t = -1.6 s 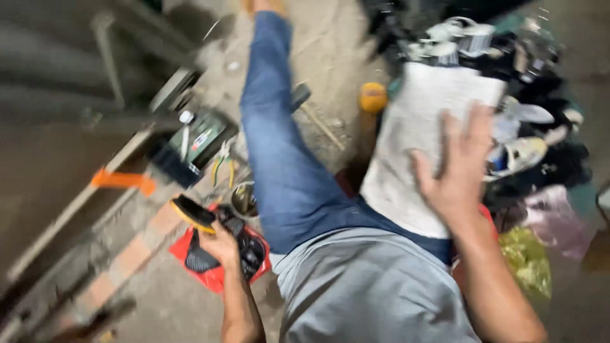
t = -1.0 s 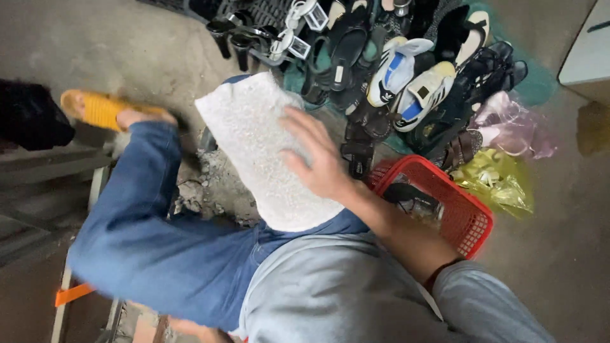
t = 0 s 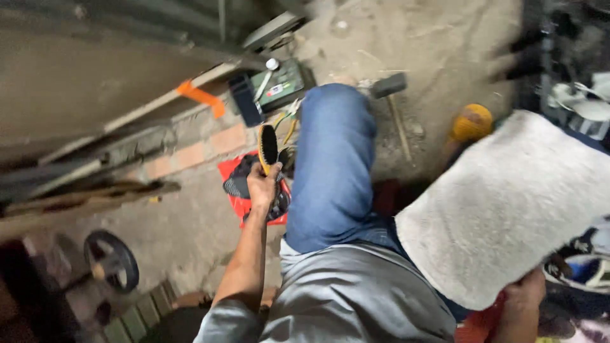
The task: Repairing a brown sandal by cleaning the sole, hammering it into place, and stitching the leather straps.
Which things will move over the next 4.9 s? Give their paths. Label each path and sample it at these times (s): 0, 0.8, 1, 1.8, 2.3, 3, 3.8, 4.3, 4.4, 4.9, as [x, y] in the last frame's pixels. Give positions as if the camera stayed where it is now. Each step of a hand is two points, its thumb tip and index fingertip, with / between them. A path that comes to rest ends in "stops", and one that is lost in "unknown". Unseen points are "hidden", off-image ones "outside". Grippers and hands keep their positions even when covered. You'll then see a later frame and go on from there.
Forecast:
wooden shoe brush: [268, 152] hidden hidden [291, 147] stops
brown Nike sandal: [560, 264] [565, 291] outside [508, 218] [458, 158] [431, 149] stops
wooden-handled awl: hidden [596, 278] outside [513, 224] [396, 168] [377, 138] [377, 138] [377, 138] [377, 138] [393, 139]
dark stitching thread: hidden hidden hidden hidden [543, 160] [468, 181] [524, 174] [453, 146] [452, 144] [469, 161]
left hand: [279, 163]/[274, 165] [345, 170]/[337, 170] [314, 171]/[308, 172] [266, 138]/[270, 142] [358, 157]/[358, 137] [409, 173]/[406, 169] [320, 185]/[327, 202] [250, 147]/[250, 157] [263, 153]/[260, 146] [418, 149]/[411, 137]
right hand: [528, 256]/[521, 250] [544, 299]/[530, 294] outside [564, 287]/[582, 308] [463, 205]/[488, 206] [503, 187]/[496, 179] outside [472, 159]/[479, 145] [475, 162]/[472, 157] [495, 183]/[492, 171]

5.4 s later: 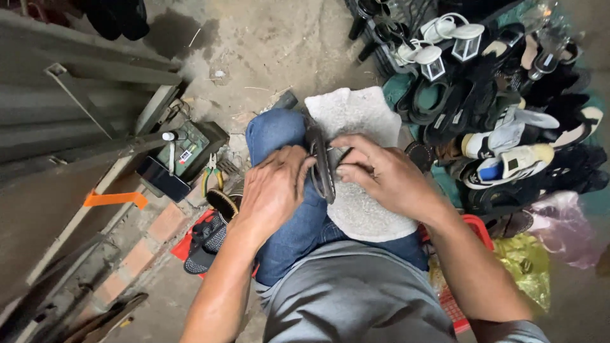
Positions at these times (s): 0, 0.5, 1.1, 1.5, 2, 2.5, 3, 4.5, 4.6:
brown Nike sandal: [321, 160] [317, 166] [317, 168] [333, 163] [356, 167] [358, 163] [357, 165] [354, 171] [354, 171]
wooden-handled awl: [297, 160] [267, 180] [274, 184] [289, 184] [292, 177] [342, 196] [332, 198] [333, 194] [334, 189]
dark stitching thread: [334, 152] [338, 166] [344, 183] hidden hidden hidden hidden [290, 180] [290, 180]
left hand: [312, 159]/[303, 170] [293, 176]/[265, 191] [267, 183]/[281, 203] [295, 179]/[298, 201] [320, 171]/[320, 176] [375, 194]/[374, 194] [368, 195]/[364, 195] [348, 183]/[341, 191] [347, 180]/[344, 183]
right hand: [342, 169]/[333, 143] [342, 169]/[333, 140] [402, 232]/[388, 233] [349, 189]/[355, 171] [397, 179]/[393, 186] [395, 181]/[393, 185] [393, 184]/[390, 186] [385, 194]/[383, 181] [386, 193]/[384, 181]

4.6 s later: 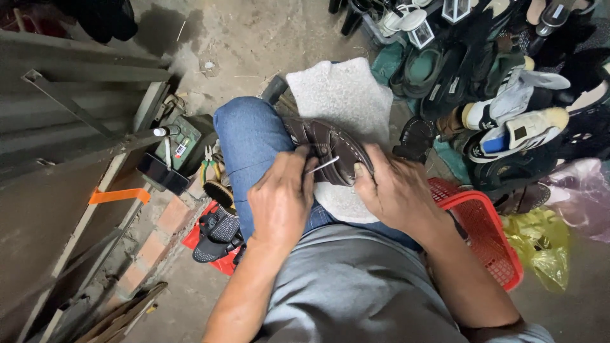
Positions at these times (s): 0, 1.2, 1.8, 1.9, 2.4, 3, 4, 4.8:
brown Nike sandal: [330, 150] [331, 148] [336, 150] [336, 150] [330, 149] [319, 146] [331, 142] [353, 126]
wooden-handled awl: [310, 171] [317, 172] [113, 285] [78, 312] [247, 197] [332, 197] [341, 183] [351, 144]
dark stitching thread: [256, 164] [263, 172] [264, 206] [268, 206] [306, 185] [397, 135] [251, 182] [251, 182]
left hand: [314, 160]/[311, 162] [324, 170]/[326, 163] [101, 280]/[111, 291] [52, 293]/[73, 306] [266, 181]/[258, 168] [340, 185]/[351, 161] [348, 173]/[359, 143] [353, 156]/[368, 133]
right hand: [359, 170]/[360, 158] [365, 167]/[369, 162] [375, 169]/[382, 164] [375, 167]/[384, 160] [368, 165]/[379, 166] [451, 101]/[457, 125] [383, 165]/[386, 159] [391, 126]/[384, 127]

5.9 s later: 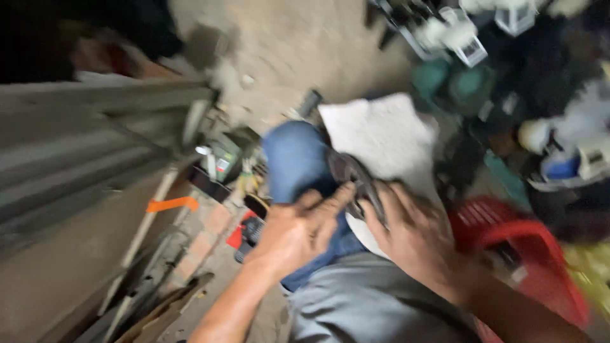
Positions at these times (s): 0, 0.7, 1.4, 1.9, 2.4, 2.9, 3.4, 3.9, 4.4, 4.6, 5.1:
brown Nike sandal: [355, 183] [361, 182] [355, 185] [351, 185] [337, 201] [337, 201] [337, 201] [336, 201] [319, 201] [325, 204] [329, 201]
wooden-handled awl: [329, 207] [332, 200] [331, 193] [331, 190] [308, 206] [312, 202] [310, 203] [308, 205] [255, 222] [279, 219] [305, 215]
left hand: [334, 215]/[349, 186] [343, 209]/[363, 179] [336, 205]/[357, 182] [337, 198]/[355, 187] [323, 206]/[322, 209] [329, 201]/[318, 207] [334, 210]/[325, 206] [329, 212]/[326, 199] [278, 214]/[257, 236] [299, 221]/[289, 197] [323, 207]/[326, 208]
right hand: [363, 203]/[372, 186] [375, 192]/[386, 173] [375, 191]/[380, 173] [372, 196]/[372, 175] [416, 171]/[421, 150] [374, 204]/[365, 181] [376, 201]/[366, 194] [365, 202]/[352, 174] [350, 200]/[341, 185] [366, 218]/[350, 214] [333, 231]/[344, 191]

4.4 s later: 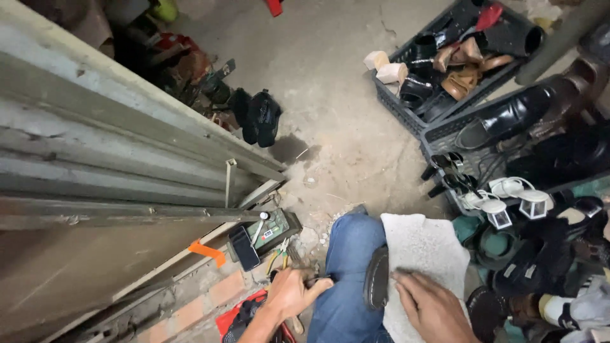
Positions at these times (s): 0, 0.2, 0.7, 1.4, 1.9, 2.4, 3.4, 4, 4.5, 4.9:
brown Nike sandal: [377, 278] [383, 281] [389, 279] [412, 277] [414, 278] [416, 277] [417, 280] [418, 281] [418, 276] [420, 281]
wooden-handled awl: [310, 281] [339, 282] [363, 286] [387, 304] [368, 303] [382, 297] [397, 287] [397, 282] [403, 293] [399, 275]
left hand: [334, 281]/[305, 296] [358, 289]/[351, 267] [382, 283]/[383, 286] [402, 317]/[383, 302] [383, 307]/[383, 307] [401, 298]/[397, 298] [410, 288]/[414, 272] [402, 281]/[399, 273] [427, 294]/[430, 271] [404, 270]/[401, 257]
right hand: [399, 290]/[392, 276] [414, 310]/[398, 303] [387, 308]/[405, 274] [448, 301]/[460, 310] [447, 298]/[456, 310] [450, 293]/[456, 313] [428, 292]/[434, 297] [442, 294]/[450, 312] [443, 296]/[453, 314] [443, 297]/[454, 315]

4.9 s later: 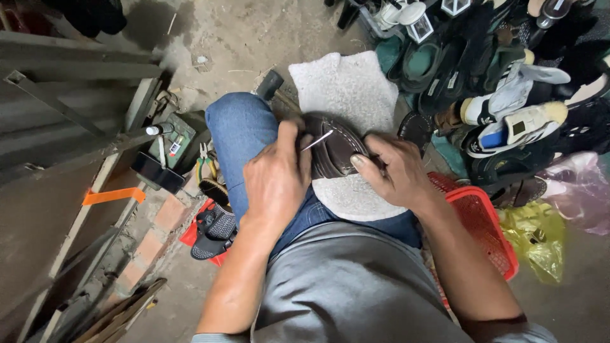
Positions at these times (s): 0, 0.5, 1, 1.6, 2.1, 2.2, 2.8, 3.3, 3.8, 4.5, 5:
brown Nike sandal: [332, 146] [333, 144] [335, 143] [341, 139] [333, 138] [334, 139] [335, 132] [343, 134] [345, 134] [358, 144] [356, 141]
wooden-handled awl: [303, 150] [307, 151] [299, 166] [94, 292] [293, 176] [312, 177] [332, 188] [348, 185] [354, 180] [351, 178] [363, 154]
dark stitching thread: hidden hidden hidden [256, 195] [239, 182] [239, 182] [392, 125] [283, 155] [278, 168] stops
left hand: [308, 142]/[301, 128] [325, 148]/[316, 143] [316, 175]/[319, 153] [87, 260]/[81, 257] [303, 170]/[292, 141] [330, 173]/[331, 160] [350, 174]/[359, 156] [362, 178]/[372, 146] [377, 166]/[390, 143] [364, 179]/[377, 154] [365, 170]/[380, 148]
right hand: [356, 156]/[373, 168] [357, 153]/[368, 164] [358, 153]/[373, 165] [396, 147]/[400, 158] [383, 154]/[392, 162] [384, 158]/[395, 161] [442, 121]/[446, 129] [549, 132]/[521, 163] [393, 175]/[407, 153] [416, 150]/[412, 154] [403, 138]/[399, 140]

